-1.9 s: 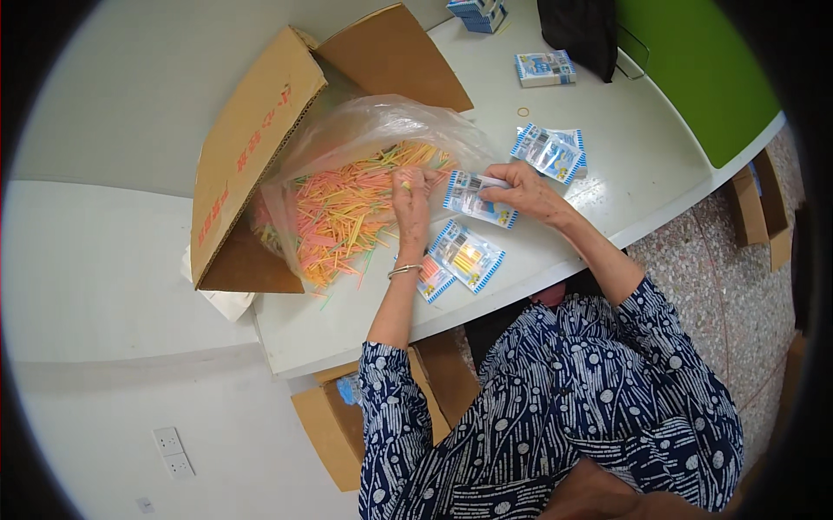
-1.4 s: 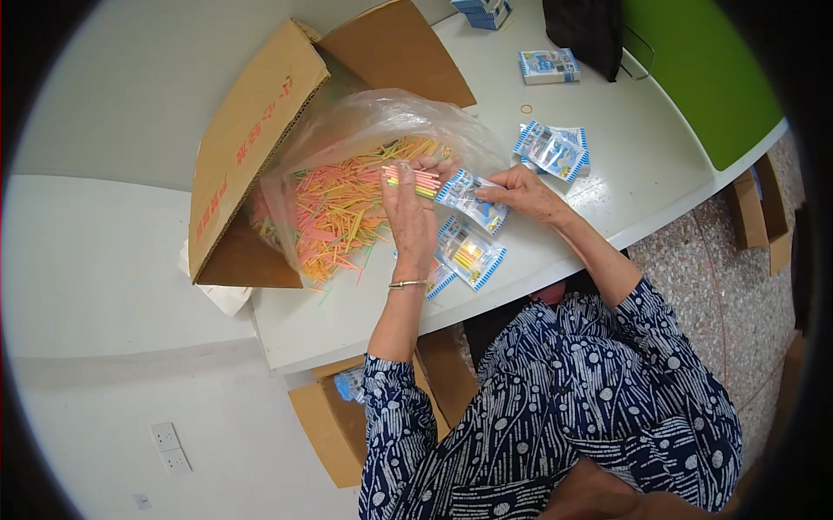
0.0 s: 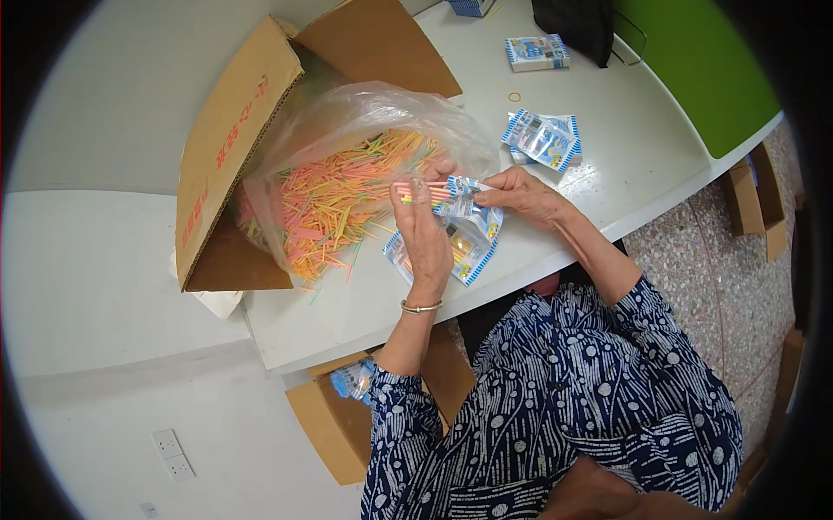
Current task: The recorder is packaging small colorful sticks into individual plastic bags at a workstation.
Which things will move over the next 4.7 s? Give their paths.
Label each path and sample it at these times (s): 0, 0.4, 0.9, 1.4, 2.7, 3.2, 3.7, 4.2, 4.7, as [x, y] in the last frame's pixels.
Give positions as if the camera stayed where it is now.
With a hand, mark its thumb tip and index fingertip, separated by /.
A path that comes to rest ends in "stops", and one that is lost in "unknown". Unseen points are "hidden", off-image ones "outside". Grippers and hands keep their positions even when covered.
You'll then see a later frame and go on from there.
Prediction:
small blue-and-white plastic packet: [471, 201] [471, 209] [465, 206] [462, 213] [466, 223] [477, 228] [474, 236] [455, 247] [455, 247]
small blue-and-white plastic packet: [540, 139] [540, 139] [540, 139] [540, 139] [540, 139] [540, 139] [540, 139] [539, 136] [519, 141]
bunch of pink, yellow and green sticks: [424, 194] [437, 207] [469, 212] [468, 220] [471, 230] [477, 236] [477, 245] [447, 252] [447, 252]
small pinch of yellow-orange sticks: hidden hidden hidden hidden [403, 187] [444, 208] [453, 214] hidden hidden
left hand: [418, 179]/[433, 170] [430, 192]/[438, 181] [453, 204]/[445, 180] [456, 208]/[443, 176] [404, 194]/[373, 156] [444, 207]/[438, 188] [463, 222]/[452, 190] [422, 203]/[410, 182] [437, 193]/[437, 171]
right hand: [478, 202]/[465, 201] [477, 206]/[463, 204] [473, 201]/[457, 202] [471, 225]/[469, 230] [469, 226]/[467, 236] [471, 230]/[468, 240] [469, 237]/[473, 246] [547, 138]/[556, 122] [492, 154]/[498, 121]

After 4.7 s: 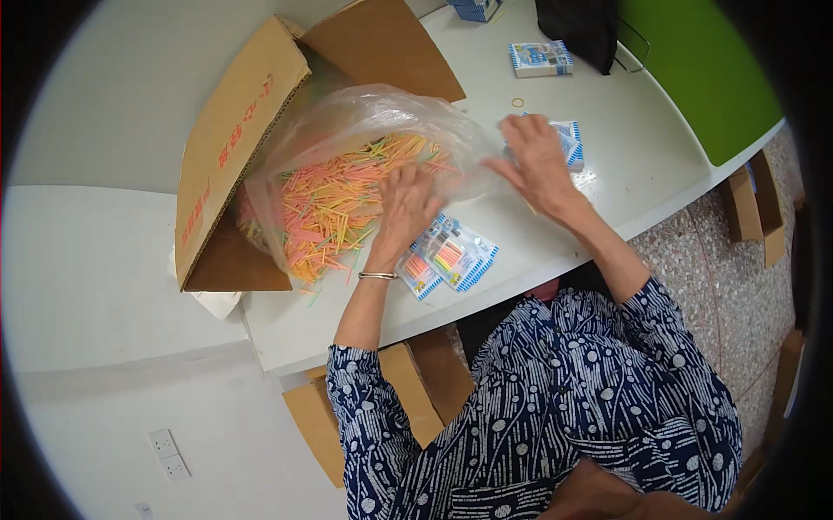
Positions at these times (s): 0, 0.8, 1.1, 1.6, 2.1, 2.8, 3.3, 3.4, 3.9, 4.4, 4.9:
small blue-and-white plastic packet: [562, 144] [562, 144] [562, 144] [562, 144] [562, 144] [562, 144] [562, 144] [562, 144] [562, 144] [562, 144] [542, 140]
large clear plastic bag of colorful sticks: [361, 181] [332, 155] [333, 156] [338, 151] [336, 152] [344, 148] [347, 149] [346, 149] [349, 147] [357, 152] [357, 152]
few pink and orange sticks: hidden [452, 181] [468, 175] hidden hidden hidden hidden hidden hidden hidden hidden
bunch of orange sticks: hidden hidden hidden hidden hidden hidden hidden hidden [326, 197] [378, 225] [446, 214]
left hand: [440, 197]/[440, 175] [376, 173]/[369, 160] [459, 185]/[455, 174] [449, 195]/[451, 182] [373, 228]/[380, 203] [375, 212]/[380, 191] [376, 215]/[380, 198] [374, 213]/[377, 198] [303, 197]/[311, 186] [350, 212]/[359, 208] [428, 196]/[435, 196]
right hand: [496, 159]/[503, 127] [384, 51]/[388, 63] [391, 45]/[390, 56] [418, 53]/[419, 60] [428, 47]/[430, 57] [442, 53]/[446, 66] [448, 62]/[451, 75] [449, 62]/[452, 75] [462, 75]/[463, 80] [542, 130]/[551, 101] [552, 139]/[558, 128]

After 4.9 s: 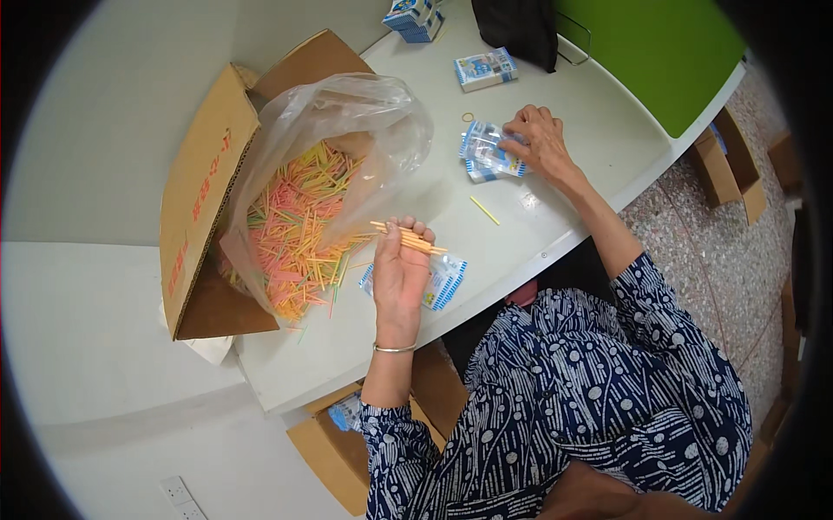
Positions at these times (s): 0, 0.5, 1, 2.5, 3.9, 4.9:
small blue-and-white plastic packet: [495, 149] [478, 179] [455, 229] [459, 231] [455, 256] [440, 247]
bunch of orange sticks: [409, 238] [402, 243] [385, 243] [394, 244] [391, 248] [447, 254]
left hand: [389, 224]/[396, 222] [379, 230]/[387, 228] [362, 232]/[369, 228] [378, 231]/[387, 228] [377, 241]/[382, 235] [427, 252]/[411, 232]
right hand: [505, 146]/[509, 134] [495, 173]/[496, 165] [462, 230]/[457, 221] [453, 222]/[465, 224] [457, 248]/[463, 254] [452, 242]/[447, 241]

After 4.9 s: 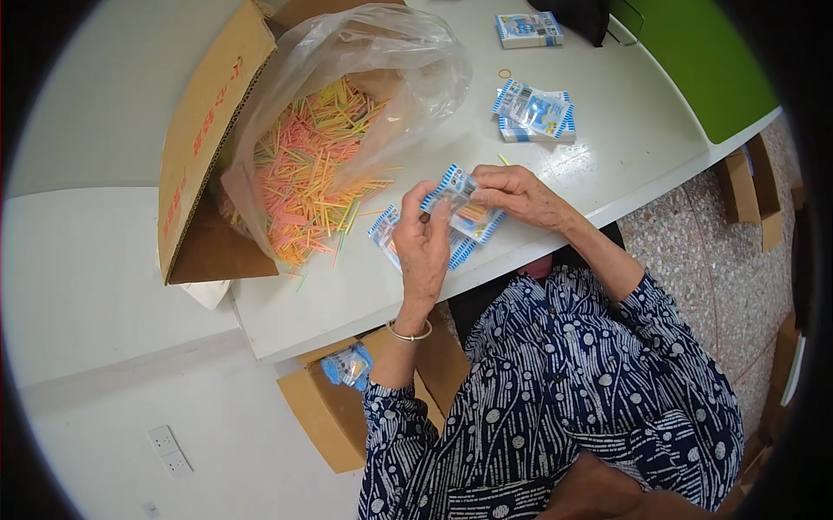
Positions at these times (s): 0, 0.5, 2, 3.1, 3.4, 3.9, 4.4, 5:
small blue-and-white plastic packet: [462, 204] [462, 220] [466, 209] [462, 215] [463, 210] [458, 207] [491, 133] [547, 133]
bunch of orange sticks: [469, 212] [472, 224] [470, 210] [466, 217] [469, 212] [464, 212] [492, 136] [540, 138]
small pinch of yellow-orange sticks: hidden hidden [360, 199] [437, 215] [437, 213] hidden hidden hidden
left hand: [448, 207]/[433, 184] [458, 214]/[433, 189] [364, 216]/[358, 186] [427, 183]/[439, 175] [412, 195]/[409, 180] [426, 220]/[410, 204] [500, 262]/[502, 242] [515, 196]/[526, 177]
right hand: [476, 200]/[470, 199] [477, 230]/[478, 230] [469, 215]/[470, 221] [465, 225]/[463, 228] [468, 216]/[461, 219] [465, 213]/[460, 219] [493, 144]/[487, 150] [541, 143]/[527, 142]

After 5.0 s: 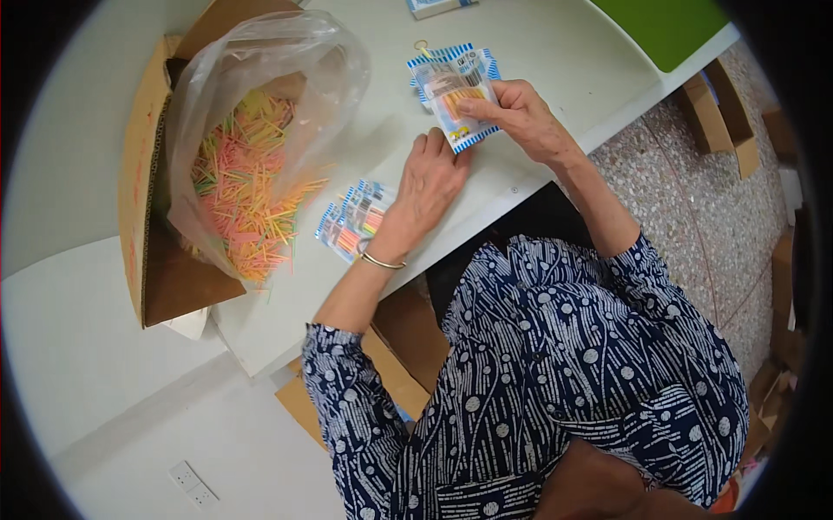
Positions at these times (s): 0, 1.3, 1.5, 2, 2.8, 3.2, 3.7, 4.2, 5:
small blue-and-white plastic packet: [456, 96] [404, 207] [374, 227] [369, 231] stops
small blue-and-white plastic packet: [451, 73] [451, 73] [451, 73] [452, 71] [409, 170] [393, 192] [305, 147] [292, 131] [333, 130]
bunch of orange sticks: [462, 103] [421, 213] [376, 236] hidden hidden hidden [379, 219] stops
left hand: [454, 168]/[462, 146] [392, 196]/[378, 170] [357, 221]/[347, 199] [409, 187]/[394, 162] [389, 175]/[392, 166] [364, 194]/[371, 190] [302, 217]/[301, 187] [298, 204]/[298, 174] [296, 194]/[289, 175]
right hand: [464, 108]/[452, 110] [413, 203]/[409, 203] [435, 116]/[436, 92] [471, 63]/[470, 58] [421, 167]/[418, 157] [403, 182]/[423, 178] [312, 136]/[318, 137] [296, 120]/[305, 121] [346, 122]/[355, 133]

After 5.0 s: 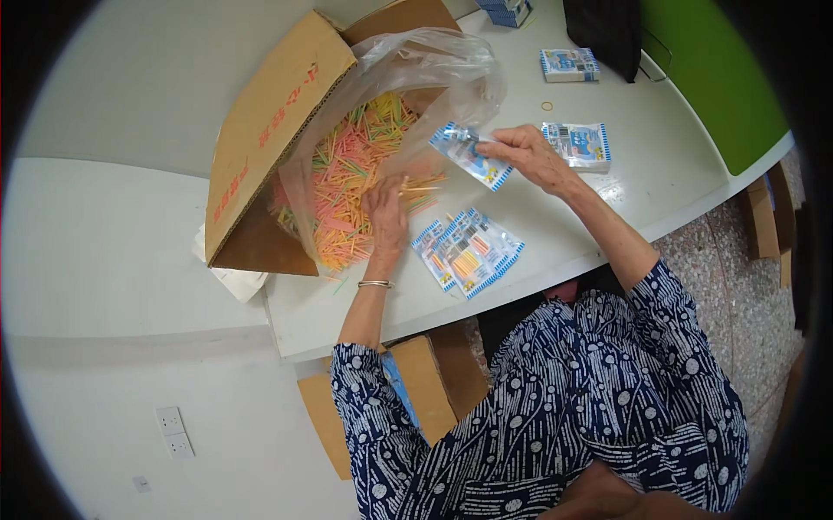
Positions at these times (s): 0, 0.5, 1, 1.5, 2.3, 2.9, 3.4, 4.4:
small blue-and-white plastic packet: [471, 155] [474, 192] [481, 196] [486, 202] [490, 211] [492, 214] [498, 218] [491, 245]
bunch of orange sticks: [397, 190] [386, 196] [412, 202] [402, 187] [421, 200] [442, 204] [496, 224] [491, 253]
left hand: [402, 201]/[401, 181] [365, 181]/[375, 177] [401, 184]/[404, 182] [385, 170]/[391, 167] [412, 187]/[428, 183] [440, 192]/[458, 187] [465, 203]/[464, 183] [478, 234]/[474, 217]
right hand: [481, 152]/[483, 164] [481, 191]/[480, 198] [485, 196]/[483, 204] [493, 208]/[492, 219] [494, 214]/[492, 228] [494, 217]/[485, 224] [490, 210]/[475, 209] [489, 258]/[491, 249]

